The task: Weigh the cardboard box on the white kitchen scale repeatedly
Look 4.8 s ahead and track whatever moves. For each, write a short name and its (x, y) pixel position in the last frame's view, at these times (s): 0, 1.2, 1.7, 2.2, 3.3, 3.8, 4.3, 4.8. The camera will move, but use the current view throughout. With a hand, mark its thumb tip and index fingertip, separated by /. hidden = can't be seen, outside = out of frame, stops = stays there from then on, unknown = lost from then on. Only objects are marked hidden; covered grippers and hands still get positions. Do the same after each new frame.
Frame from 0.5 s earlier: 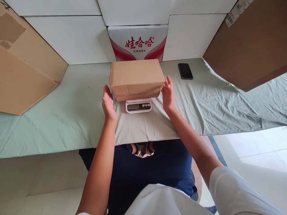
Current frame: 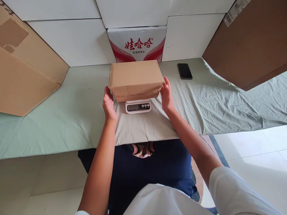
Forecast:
small brown cardboard box: (136, 80) (133, 60) (133, 64) (134, 67) (132, 55) (136, 78) stops
right hand: (166, 85)/(164, 77) (154, 71)/(154, 59) (147, 68)/(148, 63) (155, 66)/(157, 62) (155, 58)/(155, 45) (159, 87)/(162, 70) stops

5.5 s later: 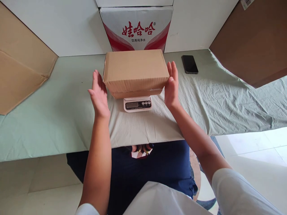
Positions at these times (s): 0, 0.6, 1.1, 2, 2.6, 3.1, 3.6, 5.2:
small brown cardboard box: (136, 73) (136, 73) (133, 47) (133, 59) (134, 58) (134, 54) (137, 67) (136, 74)
left hand: (81, 91)/(97, 69) (94, 91)/(107, 71) (85, 59)/(110, 52) (105, 59)/(117, 57) (80, 57)/(96, 53) (103, 53)/(115, 52) unknown
right hand: (171, 79)/(172, 60) (168, 79)/(167, 64) (165, 54)/(162, 35) (155, 56)/(153, 50) (168, 49)/(163, 46) (155, 51)/(150, 48) (164, 76)/(161, 61) (161, 83)/(161, 66)

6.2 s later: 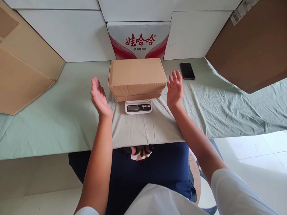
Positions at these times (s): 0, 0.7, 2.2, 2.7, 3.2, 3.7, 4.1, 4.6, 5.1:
small brown cardboard box: (137, 79) (137, 79) (137, 79) (137, 79) (134, 61) (134, 69) (137, 78) stops
left hand: (90, 90)/(93, 78) (95, 93)/(105, 78) (95, 63)/(108, 60) (97, 62)/(108, 60) (107, 62)/(118, 63) (100, 90)/(111, 76) (106, 96)/(116, 83) (88, 95)/(94, 77) (101, 95)/(110, 80)
right hand: (178, 81)/(176, 69) (172, 82)/(168, 70) (160, 61)/(161, 55) (162, 61)/(162, 57) (154, 60)/(151, 54) (160, 78)/(161, 59) (160, 87)/(162, 71) (180, 78)/(183, 63) (172, 79)/(168, 69)

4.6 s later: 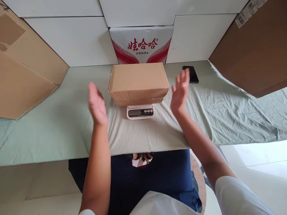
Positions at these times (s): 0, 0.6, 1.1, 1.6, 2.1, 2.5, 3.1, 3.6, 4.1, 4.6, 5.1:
small brown cardboard box: (139, 84) (139, 84) (139, 74) (136, 66) (137, 69) (137, 69) (137, 69) (140, 82) stops
left hand: (88, 101)/(94, 82) (102, 101)/(111, 85) (103, 90)/(117, 80) (111, 71)/(120, 70) (95, 67)/(105, 64) (110, 70)/(118, 66) (105, 90)/(114, 73) (108, 101)/(118, 85) (108, 100)/(116, 84) (108, 100)/(117, 84) (96, 97)/(102, 81)
right hand: (184, 83)/(187, 67) (175, 83)/(171, 73) (168, 78)/(160, 70) (158, 64)/(150, 62) (170, 62)/(166, 59) (159, 64)/(152, 62) (166, 73)/(160, 62) (165, 88)/(161, 76) (165, 88)/(162, 77) (165, 89)/(161, 78) (176, 84)/(175, 74)

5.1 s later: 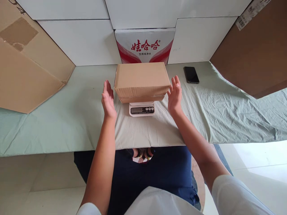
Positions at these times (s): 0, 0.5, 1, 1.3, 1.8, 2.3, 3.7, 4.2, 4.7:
small brown cardboard box: (142, 82) (142, 82) (142, 82) (142, 82) (142, 82) (142, 82) (137, 62) (139, 69) (140, 70)
left hand: (102, 94)/(107, 80) (108, 96)/(114, 81) (110, 96)/(119, 83) (111, 96)/(118, 82) (111, 96)/(119, 83) (111, 96)/(121, 84) (110, 67)/(120, 62) (116, 73)/(123, 71) (118, 73)/(126, 72)
right hand: (177, 84)/(176, 74) (171, 86)/(168, 77) (169, 86)/(165, 77) (169, 86)/(163, 77) (170, 86)/(164, 77) (169, 86)/(165, 77) (160, 62)/(155, 54) (158, 68)/(153, 64) (159, 69)/(156, 63)

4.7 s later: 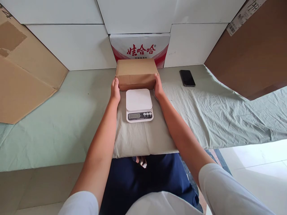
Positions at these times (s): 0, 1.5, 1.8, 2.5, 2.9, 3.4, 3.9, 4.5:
small brown cardboard box: (136, 74) (136, 75) (136, 74) (136, 74) (136, 75) (136, 75) (134, 66) (138, 86)
left hand: (114, 78)/(122, 77) (111, 78)/(116, 73) (112, 79)/(119, 74) (111, 78)/(121, 75) (111, 78)/(121, 77) (112, 78)/(121, 77) (104, 83)/(115, 74) (109, 101)/(120, 92)
right hand: (156, 74)/(153, 67) (159, 74)/(157, 69) (158, 74)/(154, 68) (157, 75)/(152, 69) (154, 75)/(151, 68) (153, 76)/(151, 69) (161, 70)/(157, 57) (165, 92)/(165, 77)

